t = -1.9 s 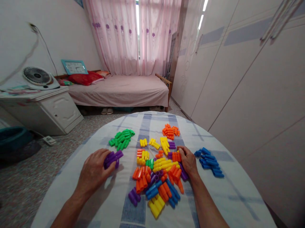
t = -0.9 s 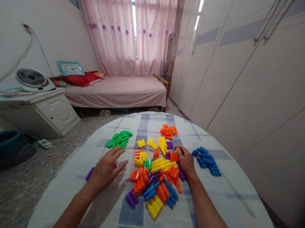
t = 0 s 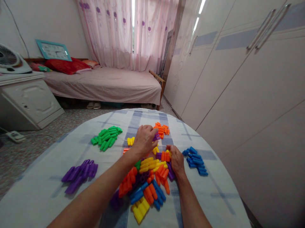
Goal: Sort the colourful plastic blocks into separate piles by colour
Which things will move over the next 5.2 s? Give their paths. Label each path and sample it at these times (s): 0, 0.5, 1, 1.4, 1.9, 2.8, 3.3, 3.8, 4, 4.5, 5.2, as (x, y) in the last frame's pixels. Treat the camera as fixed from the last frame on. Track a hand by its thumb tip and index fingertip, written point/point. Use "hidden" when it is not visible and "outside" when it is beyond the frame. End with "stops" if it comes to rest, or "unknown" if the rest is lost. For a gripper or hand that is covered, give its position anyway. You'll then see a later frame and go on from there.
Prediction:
orange block: (165, 156) (165, 156) (165, 156) (165, 156) (165, 156) (164, 154) (165, 137) (164, 136) (164, 136) hidden hidden
orange block: (147, 153) (147, 153) (147, 153) (147, 153) (147, 153) (147, 153) (147, 153) (146, 154) (152, 145) (161, 139) (160, 138)
yellow block: hidden hidden hidden hidden hidden (148, 149) (148, 149) (148, 149) (148, 149) (148, 149) (157, 152)
left hand: (156, 142)/(157, 135) (96, 190)/(107, 174) (100, 190)/(108, 177) (127, 158)/(127, 149) (121, 143)/(127, 143) (120, 143)/(127, 144) (121, 143)/(128, 144) stops
right hand: (173, 146)/(166, 148) (171, 146)/(166, 148) (171, 147)/(166, 148) (171, 147)/(166, 148) (170, 147)/(166, 148) (164, 152)/(162, 150) (166, 133)/(166, 132) (147, 154)/(143, 153) (153, 145)/(151, 144) (162, 137)/(161, 136) (169, 158)/(166, 154)

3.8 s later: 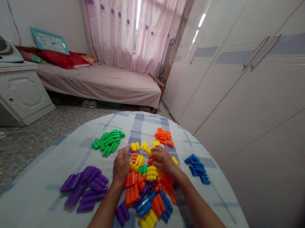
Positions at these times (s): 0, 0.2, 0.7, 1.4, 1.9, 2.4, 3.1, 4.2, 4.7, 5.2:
orange block: (151, 161) (157, 152) (165, 145) stops
yellow block: (175, 161) (175, 161) (175, 161) (173, 164) (176, 165) (174, 161) (168, 149) (142, 134) stops
yellow block: (156, 144) (156, 144) (156, 144) (156, 144) (156, 144) (156, 144) (156, 144) (156, 144) (150, 142) (144, 136)
right hand: (152, 162)/(149, 160) (159, 152)/(156, 151) (167, 144)/(165, 142) (174, 166)/(171, 161) (172, 164)/(169, 160) (174, 163)/(171, 157) (169, 152)/(167, 151) (155, 139)/(157, 137) (151, 145)/(152, 141) (153, 141)/(153, 136)

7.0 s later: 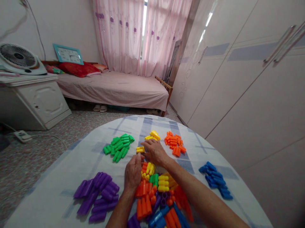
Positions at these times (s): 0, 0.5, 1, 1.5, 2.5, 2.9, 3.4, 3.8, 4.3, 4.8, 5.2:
yellow block: (141, 149) (143, 133) (144, 135) (144, 135) (144, 135) (144, 135) (144, 135) (144, 135) (144, 135) hidden hidden
yellow block: (158, 158) (158, 158) hidden hidden (156, 146) (156, 142) hidden hidden hidden hidden hidden
purple block: (175, 169) (175, 169) (175, 169) (175, 169) (175, 169) (175, 169) (175, 169) (175, 169) (157, 173) (128, 179) (112, 202)
purple block: (191, 191) (191, 191) (191, 191) (191, 191) (191, 191) (191, 191) (188, 187) (187, 185) (185, 183) stops
left hand: (140, 155)/(144, 159) (139, 155)/(144, 159) (140, 155)/(144, 159) (139, 155)/(144, 159) (140, 155)/(144, 159) (139, 154)/(144, 159) (151, 160)/(155, 159) (163, 162)/(163, 159) (179, 170)/(178, 167) (140, 182)/(139, 173) (112, 209)/(116, 198)
right hand: (145, 153)/(140, 146) (146, 135)/(145, 134) (152, 152)/(151, 147) (149, 151)/(149, 145) (157, 150)/(157, 144) (167, 142)/(167, 139) (187, 172)/(184, 163) (194, 172)/(187, 164) (195, 172)/(187, 164) (194, 171)/(186, 165) (197, 172)/(188, 166)

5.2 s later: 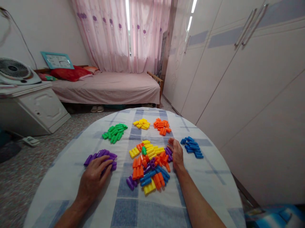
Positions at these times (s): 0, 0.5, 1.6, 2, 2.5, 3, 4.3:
purple block: (169, 153) (168, 152) (119, 153) (117, 154) (114, 156) stops
left hand: (111, 166)/(114, 162) (164, 151)/(165, 148) (121, 148)/(123, 146) (126, 150)/(128, 146) (140, 143)/(144, 142) (136, 140)/(141, 142) (135, 139)/(140, 142)
right hand: (175, 140)/(170, 139) (181, 139)/(170, 137) (180, 139)/(172, 139) (174, 140)/(169, 140) (163, 149)/(161, 144) (162, 151)/(162, 151) (147, 144)/(147, 140)

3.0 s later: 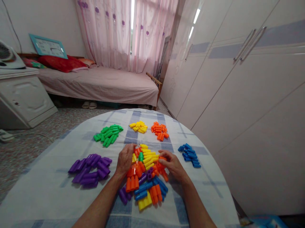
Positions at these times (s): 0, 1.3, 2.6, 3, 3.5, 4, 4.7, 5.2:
yellow block: (144, 148) (143, 147) (142, 128) (142, 128) hidden hidden hidden hidden
long yellow block: (151, 155) (151, 155) (151, 155) (152, 154) (154, 148) (137, 131) (138, 134) (138, 134)
yellow block: (149, 163) (149, 163) (149, 163) (149, 163) (149, 163) (149, 163) (148, 162) (144, 131)
right hand: (160, 160)/(160, 158) (144, 150)/(144, 145) (145, 127)/(146, 123) (156, 157)/(153, 150) (156, 154)/(154, 146) (139, 137)/(139, 132) (152, 163)/(150, 159) (146, 132)/(145, 131)

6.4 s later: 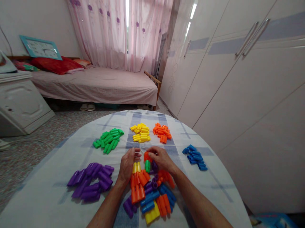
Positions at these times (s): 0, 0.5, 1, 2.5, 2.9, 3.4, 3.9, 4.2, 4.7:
orange block: (148, 156) (168, 133) (167, 134) hidden hidden hidden hidden hidden hidden
yellow block: (136, 167) (136, 167) (136, 167) (169, 142) (169, 142) (148, 135) (145, 133) stops
orange block: (164, 175) (164, 175) (164, 175) (164, 175) (164, 175) (164, 175) (164, 175) (165, 174) (167, 156)
right hand: (151, 153)/(147, 151) (168, 127)/(166, 127) (141, 165)/(139, 159) (171, 156)/(169, 151) (170, 144)/(171, 143) (148, 134)/(148, 137) (167, 159)/(164, 156) (168, 179)/(166, 168) (169, 159)/(168, 153)

